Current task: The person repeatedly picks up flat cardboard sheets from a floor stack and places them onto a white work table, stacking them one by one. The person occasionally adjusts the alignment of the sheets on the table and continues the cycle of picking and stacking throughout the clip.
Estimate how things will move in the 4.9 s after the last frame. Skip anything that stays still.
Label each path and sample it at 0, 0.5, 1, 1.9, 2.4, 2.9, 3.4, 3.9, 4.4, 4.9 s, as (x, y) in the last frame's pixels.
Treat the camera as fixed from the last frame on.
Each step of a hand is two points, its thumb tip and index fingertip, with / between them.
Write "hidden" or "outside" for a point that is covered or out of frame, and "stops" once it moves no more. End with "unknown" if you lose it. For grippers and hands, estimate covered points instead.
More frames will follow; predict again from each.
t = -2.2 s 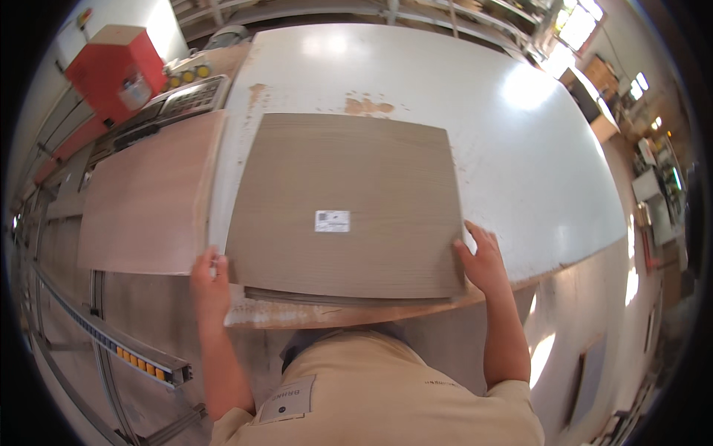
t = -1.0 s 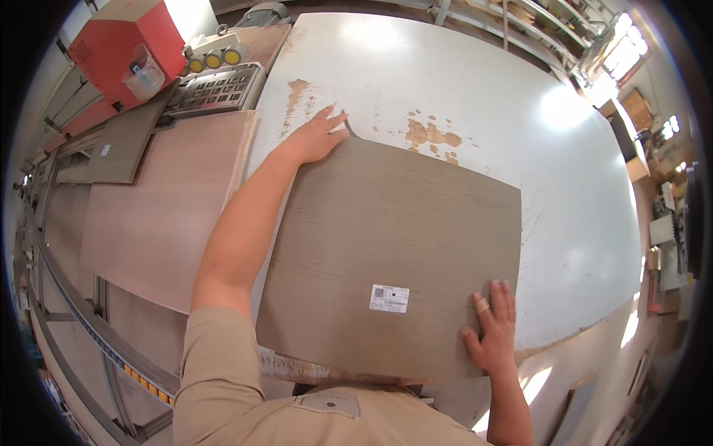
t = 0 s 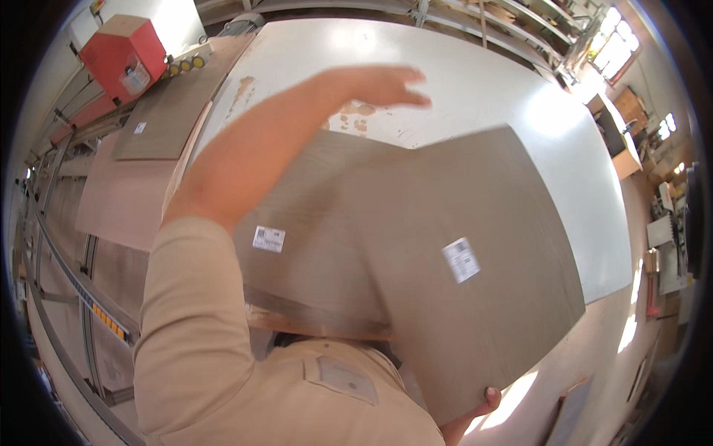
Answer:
brown wood-grain panel with label: (468, 262) (540, 254) (525, 224) stops
brown wood-grain panel with label: (169, 111) (166, 117) (137, 133) (167, 155) (271, 207) (285, 219) (293, 225) (273, 228) stops
brown wood-grain panel with label: hidden hidden hidden hidden (83, 186) (83, 186) (83, 186) (83, 186) (133, 147) (104, 148)
left hand: (414, 93)/(405, 77) (198, 149)/(187, 148) (196, 164)/(190, 150) (126, 183)/(141, 168) (191, 238)/(192, 222) (207, 221)/(216, 207) (211, 227)/(220, 212) (167, 179)/(165, 168) (161, 154)/(158, 146) (123, 166)/(132, 168)
right hand: (489, 384)/(486, 365) (539, 328)/(534, 315) (302, 116)/(312, 109) (258, 141)/(264, 133) (424, 264)/(427, 238) (405, 277)/(425, 252) (409, 291)/(439, 260) (375, 219)/(388, 184) (207, 129)/(219, 127) (234, 114)/(239, 115)

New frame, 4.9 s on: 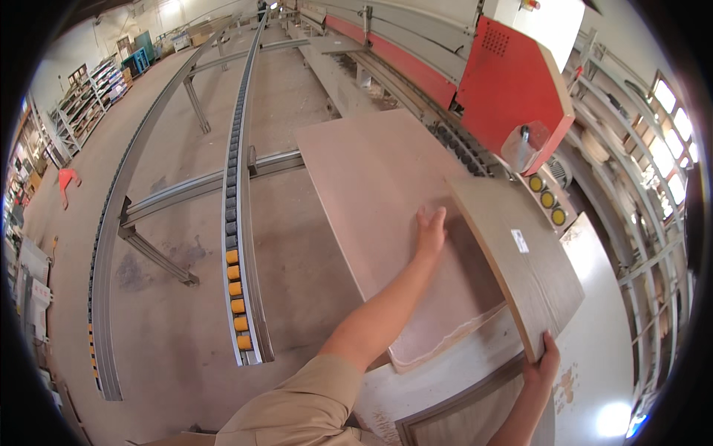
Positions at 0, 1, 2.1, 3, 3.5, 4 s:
brown wood-grain panel with label: (518, 256) outside (492, 439) outside outside outside
left hand: (446, 211)/(439, 211) (503, 403)/(512, 374) outside/(376, 443) outside outside outside
right hand: (552, 338)/(547, 330) outside (559, 408)/(555, 403) outside outside (509, 429)/(492, 415)

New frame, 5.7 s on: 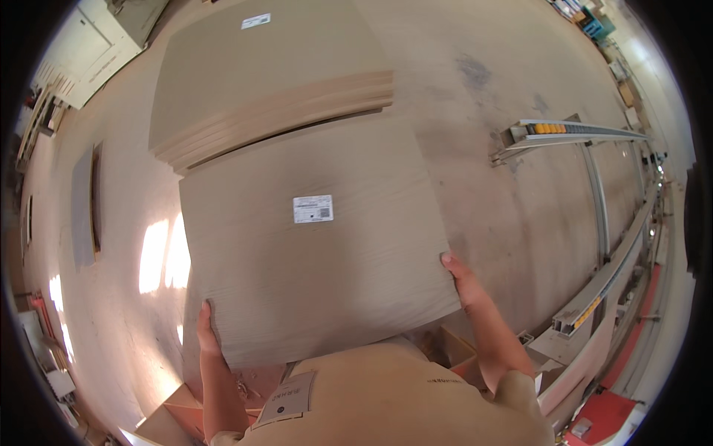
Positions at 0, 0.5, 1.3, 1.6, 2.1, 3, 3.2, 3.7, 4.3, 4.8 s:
brown wood-grain panel with label: (312, 240) (349, 225) hidden hidden hidden hidden hidden hidden hidden hidden
brown wood-grain panel with label: (557, 424) (557, 424) (536, 422) (517, 431) (485, 432) (431, 438) outside outside outside (443, 445)
left hand: (202, 302)/(221, 290) (168, 243)/(159, 232) (536, 393)/(543, 383) (534, 391)/(528, 386) (521, 383)/(515, 379) (465, 405)/(481, 408) (419, 426)/(442, 421) (379, 444)/(397, 444) (398, 445)/outside (491, 424)/(503, 425)
right hand: (444, 250)/(432, 240) (430, 270)/(439, 245) (512, 429)/(510, 428) (505, 419)/(504, 416) (483, 405)/(482, 401) outside outside outside outside outside

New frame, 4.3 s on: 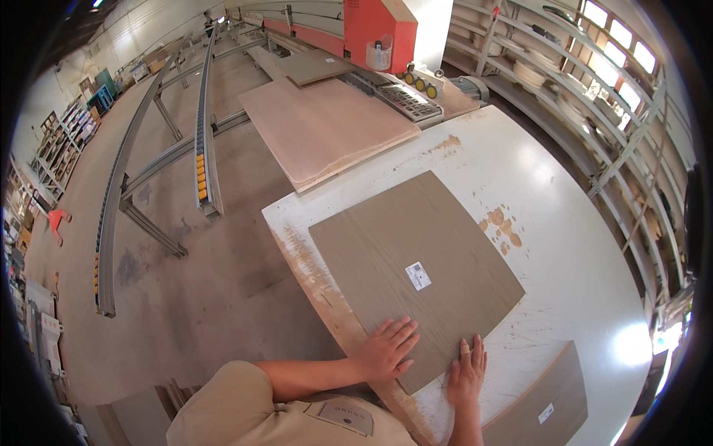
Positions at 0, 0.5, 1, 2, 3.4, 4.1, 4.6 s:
brown wood-grain panel with label: (543, 410) (543, 410) (543, 410) (543, 410) outside (500, 445) outside
brown wood-grain panel with label: (414, 273) (424, 273) (408, 244) stops
brown wood-grain panel with label: (315, 68) (315, 68) (350, 79) (403, 145) (497, 302) stops
left hand: (410, 360)/(415, 335) (361, 229)/(361, 208) (341, 124)/(338, 110) (361, 149)/(357, 153) (505, 404)/(526, 396) (507, 397)/(528, 393) outside/(539, 445)
right hand: (456, 363)/(464, 343) (462, 346)/(473, 328) (389, 176)/(395, 176) (414, 300)/(435, 299) outside outside outside

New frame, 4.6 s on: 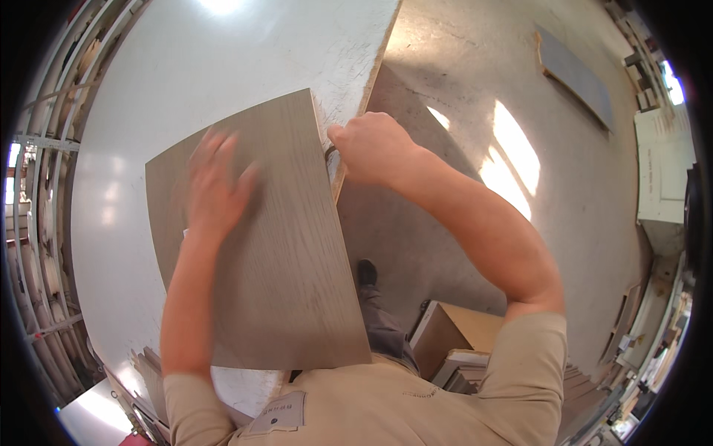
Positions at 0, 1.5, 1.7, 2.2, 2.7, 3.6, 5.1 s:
brown wood-grain panel with label: (262, 240) (284, 243) (280, 256) (274, 253) (274, 265) (182, 391) (182, 391)
thin edge banding strip: (330, 154) (485, 365) (419, 383) (384, 379) (393, 408) hidden hidden
left hand: (249, 167)/(235, 135) (331, 80)/(325, 57) (394, 168)/(392, 149) (386, 281)/(367, 270) (390, 293)/(371, 275) (193, 407)/(181, 410) outside
right hand: (356, 155)/(354, 147) (565, 420)/(569, 411) (485, 361)/(469, 334) (392, 363)/(390, 343) (391, 369)/(393, 341) unknown

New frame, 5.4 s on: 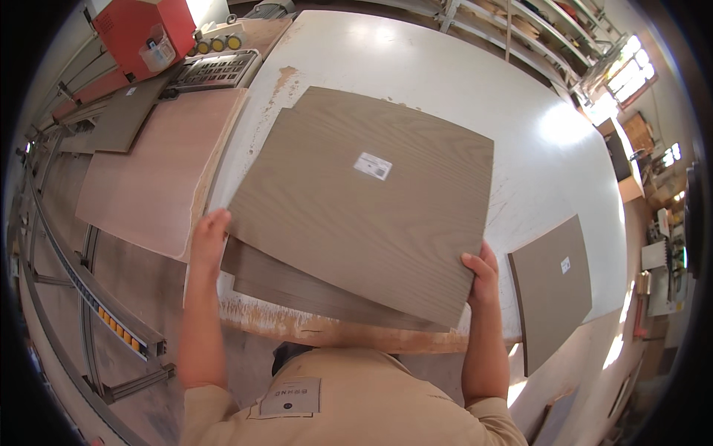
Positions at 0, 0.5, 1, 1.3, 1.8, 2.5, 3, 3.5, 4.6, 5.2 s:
brown wood-grain panel with label: (370, 201) (351, 213) (320, 202) (281, 182) (281, 182) (281, 182) hidden hidden hidden hidden
brown wood-grain panel with label: (128, 114) (128, 114) (128, 114) (165, 109) (132, 114) (205, 133) (310, 205) (284, 216) (316, 235) (317, 275)
left hand: (225, 214)/(226, 210) (246, 222)/(243, 200) (249, 260)/(244, 221) (197, 144)/(186, 131) (149, 145)/(139, 143) (180, 215)/(187, 201) (262, 224)/(259, 205) (274, 235)/(259, 206) (263, 150)/(268, 150) (247, 217)/(229, 194)
right hand: (467, 256)/(463, 230) (462, 241)/(480, 216) (461, 245)/(479, 218) (286, 185)/(304, 141) (229, 155)/(244, 140) (417, 272)/(421, 238) (507, 290)/(525, 272) (417, 220)/(421, 209) (403, 133)/(418, 150) (410, 137)/(425, 150)

